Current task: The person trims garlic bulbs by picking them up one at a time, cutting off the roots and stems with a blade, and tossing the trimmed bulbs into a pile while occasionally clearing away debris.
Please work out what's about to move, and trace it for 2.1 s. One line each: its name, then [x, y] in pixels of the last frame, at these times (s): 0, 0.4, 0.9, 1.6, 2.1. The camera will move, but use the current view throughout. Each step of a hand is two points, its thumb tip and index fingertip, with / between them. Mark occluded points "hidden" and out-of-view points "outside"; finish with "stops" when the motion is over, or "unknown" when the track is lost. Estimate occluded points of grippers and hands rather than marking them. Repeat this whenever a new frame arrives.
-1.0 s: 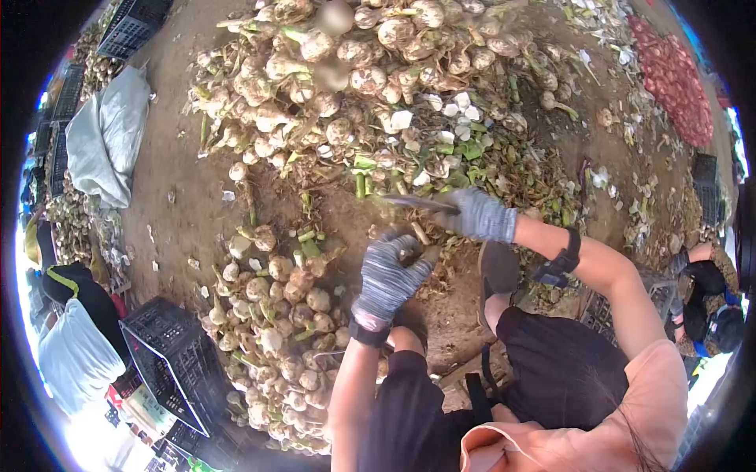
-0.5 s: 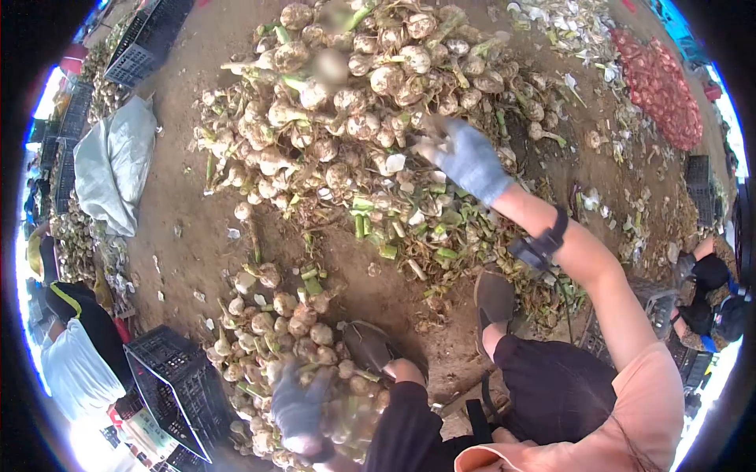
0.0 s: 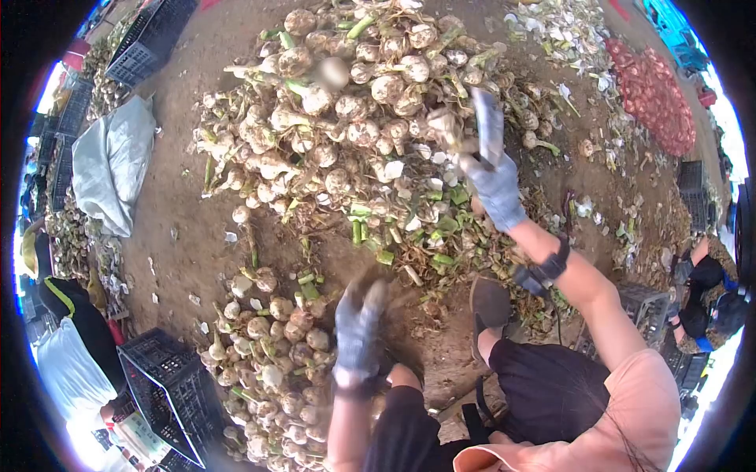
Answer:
knife: [487, 126] [455, 240] [403, 285] [433, 248] [463, 156]
garlic bulb: [443, 123] [377, 254] [394, 269] [405, 296] hidden
left hand: [379, 288]/[373, 269] [396, 260]/[386, 241] [399, 271]/[403, 261] [430, 296]/[417, 302] [334, 376]/[277, 351]
right hand: [464, 156]/[463, 146] [449, 262]/[442, 236] [427, 261]/[428, 249] [452, 257]/[460, 256] [443, 172]/[449, 147]

